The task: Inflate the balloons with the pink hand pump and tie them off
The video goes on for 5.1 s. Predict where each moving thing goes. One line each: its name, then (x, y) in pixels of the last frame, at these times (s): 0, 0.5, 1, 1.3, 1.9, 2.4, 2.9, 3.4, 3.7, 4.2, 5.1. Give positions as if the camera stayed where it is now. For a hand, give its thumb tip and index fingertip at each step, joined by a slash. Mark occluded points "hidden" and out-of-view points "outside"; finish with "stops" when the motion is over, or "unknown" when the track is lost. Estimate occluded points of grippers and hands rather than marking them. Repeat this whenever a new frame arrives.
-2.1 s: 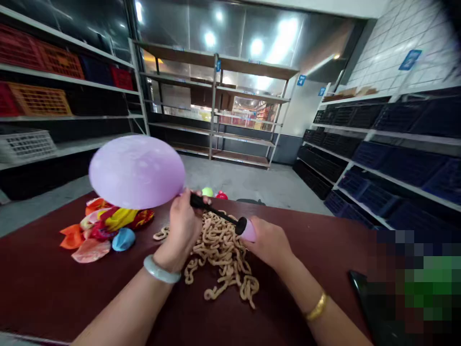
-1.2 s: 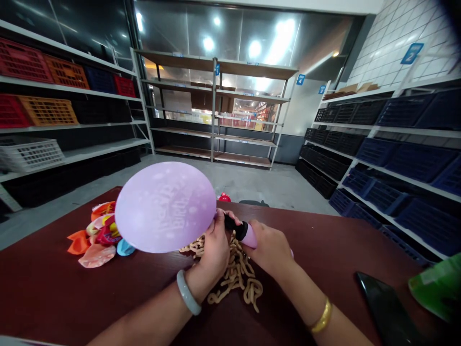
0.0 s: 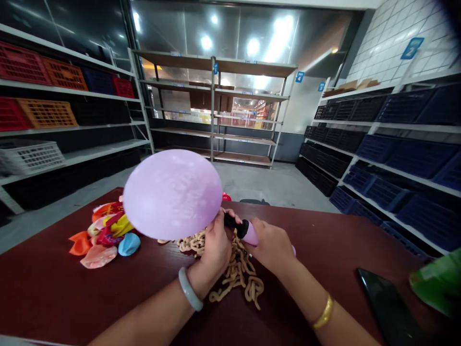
purple balloon: (173, 194) (124, 186) (174, 192) (170, 192) (134, 172) (176, 182) (130, 170) (156, 191) (181, 182) (122, 173) (175, 184)
left hand: (224, 209)/(228, 214) (185, 188)/(184, 194) (222, 207)/(224, 211) (222, 206)/(224, 211) (192, 191)/(191, 197) (226, 209)/(229, 214) (192, 190)/(189, 195) (212, 200)/(210, 205) (226, 209)/(227, 213) (187, 189)/(186, 194) (225, 209)/(227, 212)

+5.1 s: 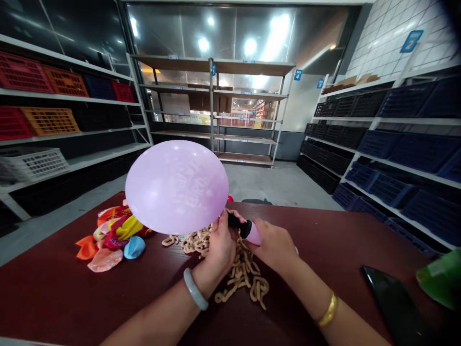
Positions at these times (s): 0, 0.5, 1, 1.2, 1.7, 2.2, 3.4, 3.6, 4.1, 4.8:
purple balloon: (177, 186) (118, 184) (156, 191) (178, 192) (154, 176) (133, 185) (188, 180) (177, 173) (174, 179) (223, 181)
pink hand pump: (254, 234) (254, 230) (256, 234) (254, 234) (252, 232) (257, 233) (253, 239) (253, 240) (286, 227) (302, 238)
left hand: (228, 210)/(230, 213) (189, 191)/(189, 197) (213, 202)/(213, 206) (226, 209)/(229, 213) (208, 199)/(208, 204) (196, 197)/(195, 202) (226, 210)/(227, 212) (211, 202)/(212, 205) (210, 198)/(211, 202) (252, 222)/(260, 220)
right hand: (248, 240)/(253, 229) (248, 238)/(253, 223) (251, 241)/(256, 229) (249, 241)/(254, 230) (245, 241)/(251, 226) (251, 241)/(255, 227) (248, 246)/(242, 222) (249, 245)/(243, 224) (285, 232)/(285, 220) (248, 230)/(247, 237)

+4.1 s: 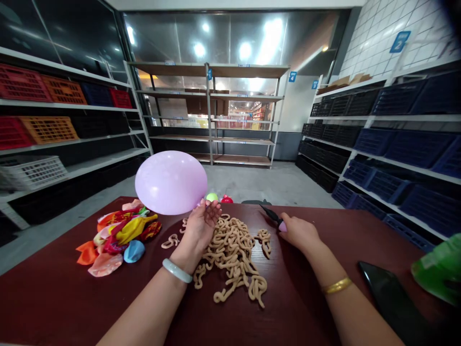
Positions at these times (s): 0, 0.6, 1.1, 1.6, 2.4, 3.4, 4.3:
purple balloon: (171, 183) (219, 183) (223, 189) (199, 183) (163, 173) (181, 171) (191, 174)
pink hand pump: (283, 226) (298, 237) stops
left hand: (207, 200)/(208, 204) (248, 221)/(256, 220) (251, 224)/(251, 224) unknown
right hand: (283, 231)/(282, 219) (244, 229)/(244, 236) (248, 226)/(248, 224) (245, 229)/(247, 232) (218, 222)/(214, 225) (221, 191)/(218, 192) (208, 210)/(204, 212)

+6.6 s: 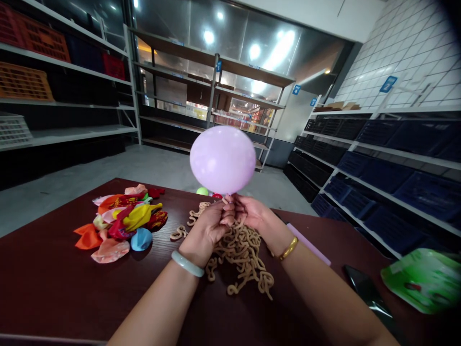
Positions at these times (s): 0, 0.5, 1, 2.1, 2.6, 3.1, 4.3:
purple balloon: (223, 161) (245, 165) (243, 171) (249, 180) (245, 180) (246, 177) (248, 170)
short piece of beige string: hidden (233, 206) (242, 213) (246, 214) (249, 212) stops
left hand: (236, 201)/(231, 201) (232, 199)/(231, 206) (243, 207)/(246, 207) (244, 209)/(247, 211) (251, 212)/(252, 215) stops
right hand: (230, 195)/(227, 201) (236, 208)/(234, 210) (248, 213)/(245, 214) (249, 211)/(247, 212) (254, 209)/(253, 211) (254, 209)/(253, 212) (258, 210)/(255, 213)

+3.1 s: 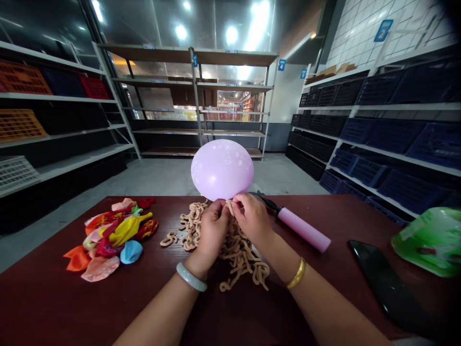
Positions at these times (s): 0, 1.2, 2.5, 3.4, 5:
purple balloon: (222, 170) (222, 164) (211, 171) (227, 170) (195, 192)
light blue balloon: (131, 252) (131, 252) (131, 252) (131, 252) (180, 189)
short piece of beige string: (230, 207) (229, 208) (245, 209) (238, 201) hidden
left hand: (230, 205)/(232, 209) (230, 206)/(230, 211) (243, 208)/(240, 220) (225, 202)/(229, 203) (186, 202)/(184, 191)
right hand: (234, 203)/(233, 206) (235, 203)/(233, 207) (250, 190)/(250, 196) (237, 191)/(240, 197) (190, 178)/(187, 187)

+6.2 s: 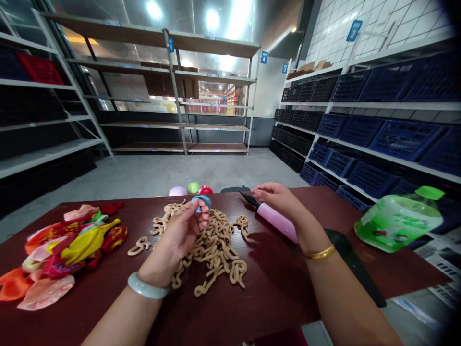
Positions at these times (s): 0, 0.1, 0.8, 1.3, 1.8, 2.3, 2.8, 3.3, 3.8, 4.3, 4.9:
pink hand pump: (272, 218) (274, 218) (229, 222) (230, 222) (229, 222) (230, 221) (231, 220) (230, 219) (229, 222) (222, 226) (223, 226)
light blue balloon: (202, 203) (187, 203) (175, 203) (175, 204) (171, 204) (175, 202) (177, 204) (175, 203) (177, 211) (119, 203) (148, 204)
left hand: (200, 203)/(203, 205) (191, 201)/(195, 200) (171, 199)/(175, 196) (186, 199)/(187, 199) (184, 198)/(189, 196) (188, 200)/(192, 199) (198, 203)/(198, 202) (193, 201)/(200, 198) (196, 203)/(199, 205) (150, 199)/(152, 202) (185, 203)/(192, 203)
right hand: (255, 195)/(252, 195) (262, 203)/(267, 203) (225, 231)/(231, 220) (226, 231)/(233, 221) (224, 232)/(229, 221) (224, 231)/(229, 217) (227, 230)/(233, 219) (227, 229)/(229, 211) (226, 231)/(230, 217) (220, 237)/(219, 213) (218, 236)/(222, 217)

